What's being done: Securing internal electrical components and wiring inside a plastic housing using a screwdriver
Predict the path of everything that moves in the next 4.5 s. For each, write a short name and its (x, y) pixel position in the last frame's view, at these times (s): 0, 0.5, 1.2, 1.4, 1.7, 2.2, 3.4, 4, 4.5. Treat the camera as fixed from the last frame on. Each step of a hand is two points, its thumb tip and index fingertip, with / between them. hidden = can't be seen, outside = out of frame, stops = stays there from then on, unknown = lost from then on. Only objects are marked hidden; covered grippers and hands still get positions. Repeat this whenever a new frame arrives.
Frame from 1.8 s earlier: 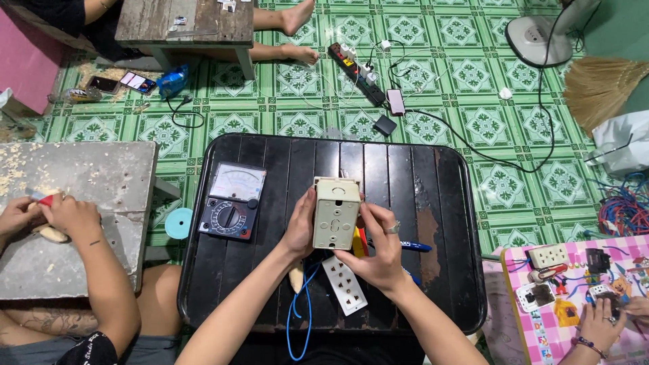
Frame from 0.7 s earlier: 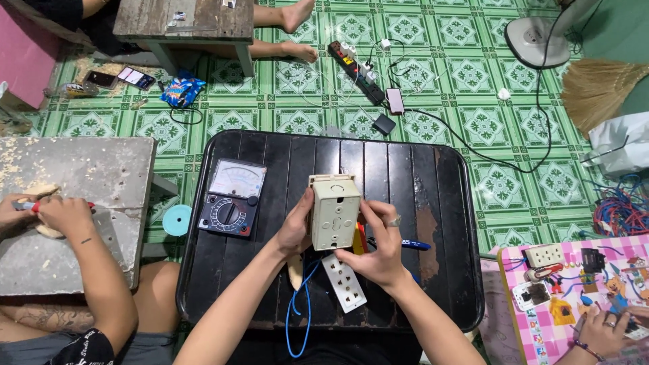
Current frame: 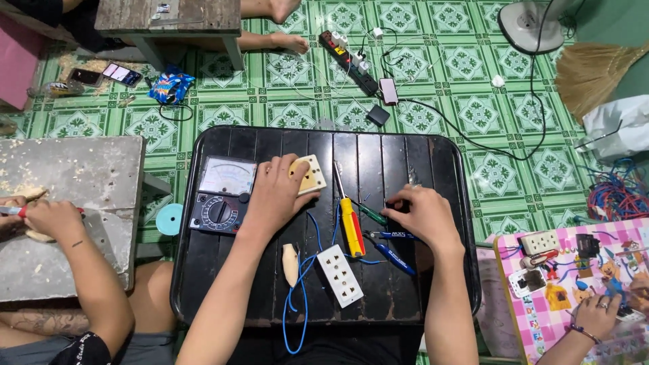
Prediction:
cream outlet box with yellow socket face: (302, 177) (302, 193) (304, 190) (305, 190) (305, 186) (303, 187) (309, 190) (310, 194) (311, 198)
left hand: (315, 193)/(307, 166) (304, 214)/(308, 168) (302, 211)/(307, 170) (302, 209)/(308, 170) (299, 209)/(308, 166) (301, 210)/(306, 169) (307, 207)/(312, 169) (308, 216)/(314, 175) (328, 206)/(329, 183)
right hand: (390, 212)/(392, 206) (373, 200)/(373, 196) (329, 187)/(328, 187) (327, 188)/(326, 184) (333, 193)/(331, 186) (332, 195)/(331, 189) (327, 187)/(324, 183) (343, 197)/(336, 186) (380, 224)/(363, 215)

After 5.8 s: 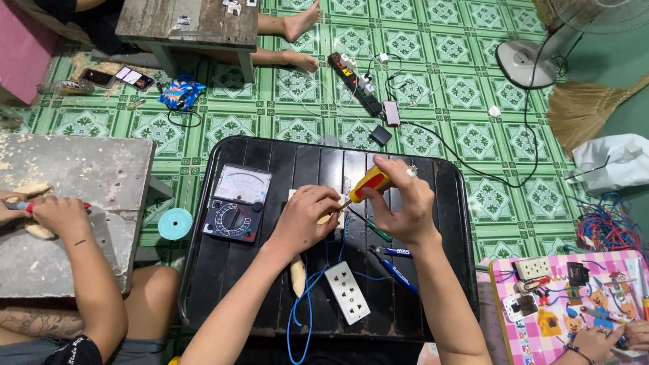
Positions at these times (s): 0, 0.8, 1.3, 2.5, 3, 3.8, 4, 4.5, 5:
right hand: (363, 185)/(378, 154) (379, 185)/(379, 176) (370, 185)/(369, 187) (376, 187)/(378, 185) (371, 186)/(372, 184) (375, 189)/(369, 186) (375, 187)/(371, 186) (372, 188)/(371, 184) (375, 187)/(377, 185)

